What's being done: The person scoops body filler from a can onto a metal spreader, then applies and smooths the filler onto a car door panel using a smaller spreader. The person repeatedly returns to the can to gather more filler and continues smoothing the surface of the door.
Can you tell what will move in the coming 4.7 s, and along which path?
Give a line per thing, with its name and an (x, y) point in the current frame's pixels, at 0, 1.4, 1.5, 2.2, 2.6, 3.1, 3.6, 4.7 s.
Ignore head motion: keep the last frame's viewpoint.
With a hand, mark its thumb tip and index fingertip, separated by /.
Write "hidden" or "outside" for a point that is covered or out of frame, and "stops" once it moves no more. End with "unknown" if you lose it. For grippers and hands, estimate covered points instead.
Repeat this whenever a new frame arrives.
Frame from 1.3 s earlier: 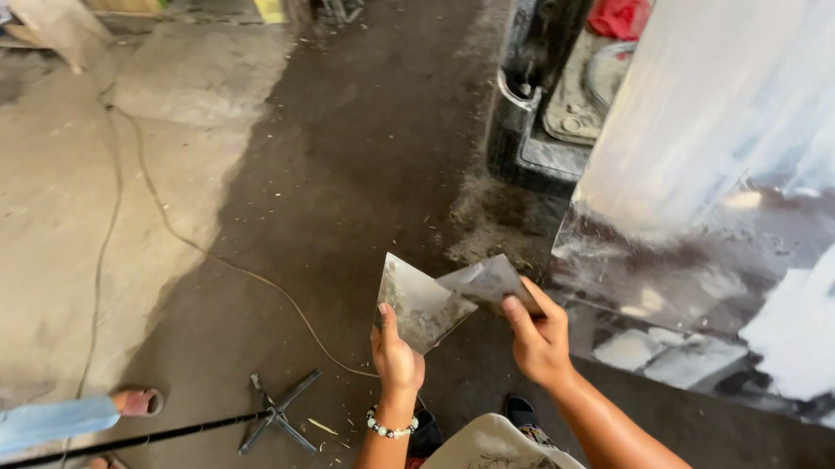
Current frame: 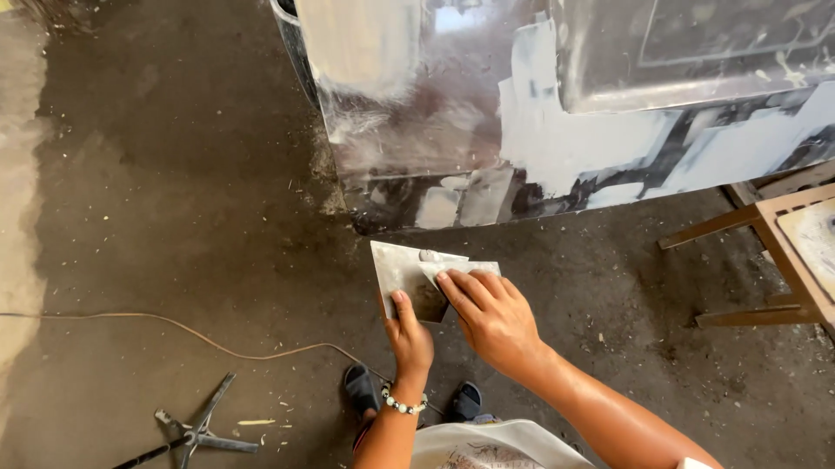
wide metal spreader with filler dab: (407, 280) (363, 282) (361, 279) (359, 276) (361, 276) (359, 274) (357, 274) (382, 276)
smaller metal spreader with black grip: (459, 280) (444, 217) (443, 220) (447, 222) (455, 217) (452, 216) (439, 236) (465, 265)
left hand: (397, 295)/(401, 275) (341, 292)/(348, 272) (339, 292)/(348, 272) (335, 286)/(348, 268) (337, 285)/(350, 269) (336, 282)/(350, 267) (331, 284)/(345, 265) (360, 283)/(376, 272)
right hand: (460, 311)/(443, 271) (435, 238)/(419, 208) (433, 236)/(419, 211) (436, 236)/(427, 214) (440, 228)/(431, 207) (442, 233)/(434, 208) (429, 248)/(421, 225) (467, 289)/(458, 260)

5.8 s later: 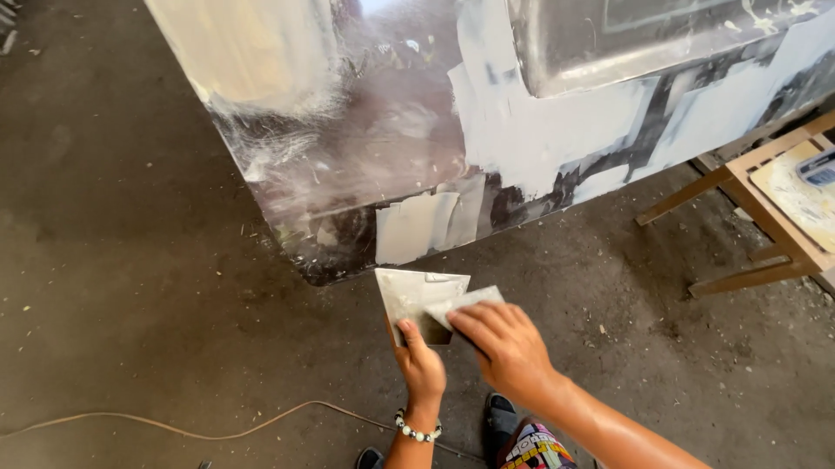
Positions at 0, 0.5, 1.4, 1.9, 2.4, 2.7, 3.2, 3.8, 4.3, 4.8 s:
wide metal spreader with filler dab: (420, 302) (386, 321) (374, 329) (373, 331) (367, 331) (370, 335) (367, 335) (368, 334) (376, 338) (466, 323)
smaller metal spreader with black grip: (467, 317) (450, 200) (462, 242) (464, 207) (465, 234) (457, 185) (445, 268) (447, 194) (445, 288) (536, 342)
left hand: (405, 325)/(410, 302) (363, 341)/(373, 318) (349, 349)/(353, 325) (351, 350)/(362, 329) (344, 350)/(358, 330) (347, 352)/(352, 327) (345, 354)/(350, 330) (342, 353)/(351, 329) (344, 352)/(352, 327) (428, 319)/(441, 310)
right hand: (481, 342)/(455, 311) (447, 222)/(423, 192) (457, 265)/(440, 241) (447, 224)/(438, 200) (460, 257)/(445, 232) (448, 206)/(432, 177) (446, 297)/(424, 268) (437, 217)/(421, 189) (458, 316)/(439, 289) (549, 367)/(529, 336)

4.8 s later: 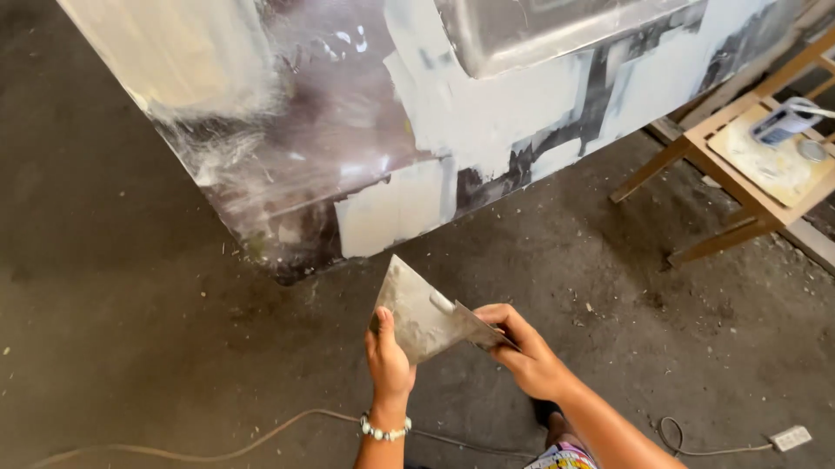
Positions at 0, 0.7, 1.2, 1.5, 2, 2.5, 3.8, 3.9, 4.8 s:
wide metal spreader with filler dab: (419, 313) (508, 288) (500, 282) (483, 286) stops
smaller metal spreader with black grip: (484, 327) (571, 275) (549, 295) (558, 199) (539, 178) (547, 195) (565, 187) (570, 177) (570, 165)
left hand: (378, 312)/(394, 301) (506, 308)/(494, 286) (492, 301)/(486, 285) (473, 303)/(467, 289) (467, 308)/(459, 290) (463, 307)/(453, 288) (470, 300)/(459, 282) (469, 302)/(458, 282) (463, 302)/(451, 283)
right hand: (498, 351)/(476, 321) (576, 304)/(565, 272) (560, 316)/(542, 287) (557, 227)/(543, 204) (538, 204)/(520, 184) (550, 220)/(533, 204) (566, 215)/(550, 198) (568, 202)/(553, 188) (564, 189)/(554, 175)

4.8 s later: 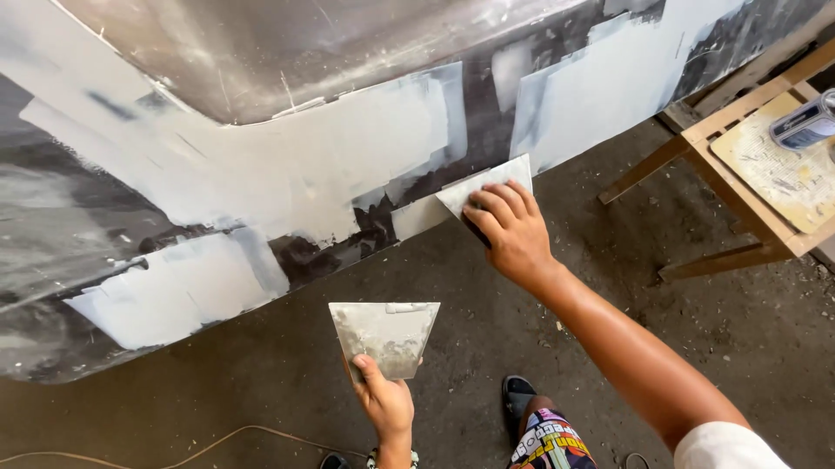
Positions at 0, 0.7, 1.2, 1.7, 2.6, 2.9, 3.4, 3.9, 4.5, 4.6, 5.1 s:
wide metal spreader with filler dab: (384, 339) (376, 341) (367, 343) (364, 346) (365, 353) (365, 360) (365, 362) (366, 368) (364, 368) (362, 372) (291, 412)
smaller metal spreader with black grip: (488, 194) (519, 228) (542, 185) (475, 207) (447, 320) (467, 289) (469, 221) (452, 194) (451, 241) (450, 267) (404, 355)
left hand: (357, 358)/(359, 328) (346, 361)/(352, 332) (337, 362)/(344, 337) (333, 366)/(340, 338) (323, 374)/(336, 343) (324, 381)/(339, 350) (326, 379)/(339, 352) (326, 386)/(339, 359) (325, 386)/(338, 359) (322, 392)/(334, 363) (236, 442)/(261, 400)
right hand: (483, 222)/(468, 208) (527, 234)/(529, 213) (553, 193)/(566, 183) (490, 207)/(498, 197) (470, 320)/(478, 315) (482, 284)/(480, 276) (480, 238)/(465, 212) (447, 218)/(424, 203) (455, 261)/(428, 247) (456, 296)/(428, 275) (415, 334)/(404, 306)

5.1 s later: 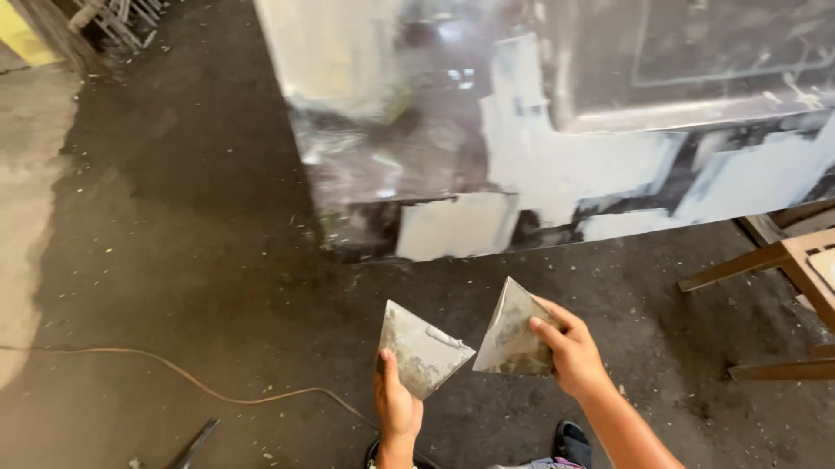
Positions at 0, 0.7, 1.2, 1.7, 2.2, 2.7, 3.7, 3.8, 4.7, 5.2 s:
wide metal spreader with filler dab: (420, 348) (331, 321) (319, 293) (316, 284) (255, 258) (245, 233) outside outside outside outside
smaller metal spreader with black grip: (517, 335) (379, 364) (392, 325) (373, 293) outside outside outside outside outside (321, 106)
left hand: (383, 352)/(397, 334) (288, 320)/(313, 308) (296, 313)/(322, 317) (319, 304)/(317, 273) (229, 263)/(246, 250) (198, 227)/(239, 222) (144, 22)/outside (140, 18)/outside (143, 26)/outside (139, 31)/outside
right hand: (533, 321)/(525, 301) (394, 362)/(388, 338) (402, 313)/(397, 301) (382, 274)/(377, 264) outside outside outside outside (287, 7)/outside (322, 143)/(279, 87)

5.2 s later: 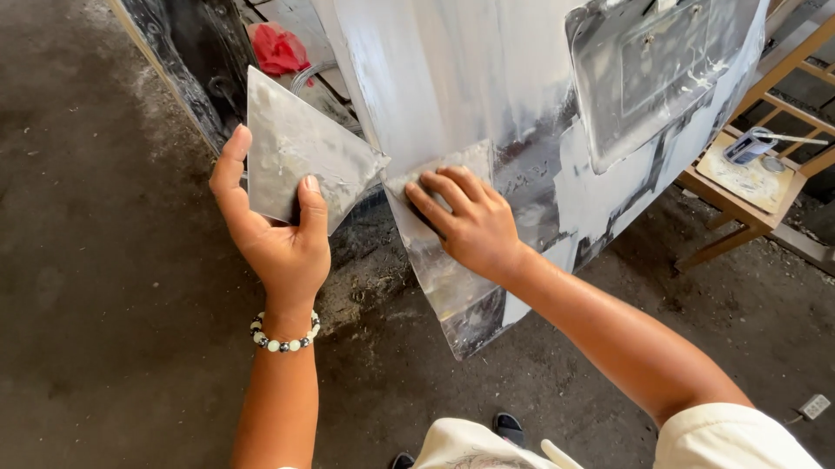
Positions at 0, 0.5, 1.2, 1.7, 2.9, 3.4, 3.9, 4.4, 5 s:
wide metal spreader with filler dab: (305, 154) (300, 163) (271, 178) (267, 178) (281, 185) (281, 197) (285, 181) (281, 179) (268, 177)
smaller metal spreader with black grip: (444, 182) (455, 259) outside outside (429, 204) (453, 212) outside outside (438, 173)
left hand: (306, 182)/(245, 142) (299, 188)/(238, 152) (266, 196)/(209, 157) (264, 200)/(209, 158) (275, 205)/(218, 170) (272, 212)/(219, 176) (276, 202)/(220, 154) (271, 199)/(207, 153) (261, 197)/(197, 160)
right hand: (444, 212)/(407, 182) (454, 283)/(427, 258) outside outside (425, 237)/(395, 210) (451, 242)/(434, 222) outside outside (435, 204)/(402, 178)

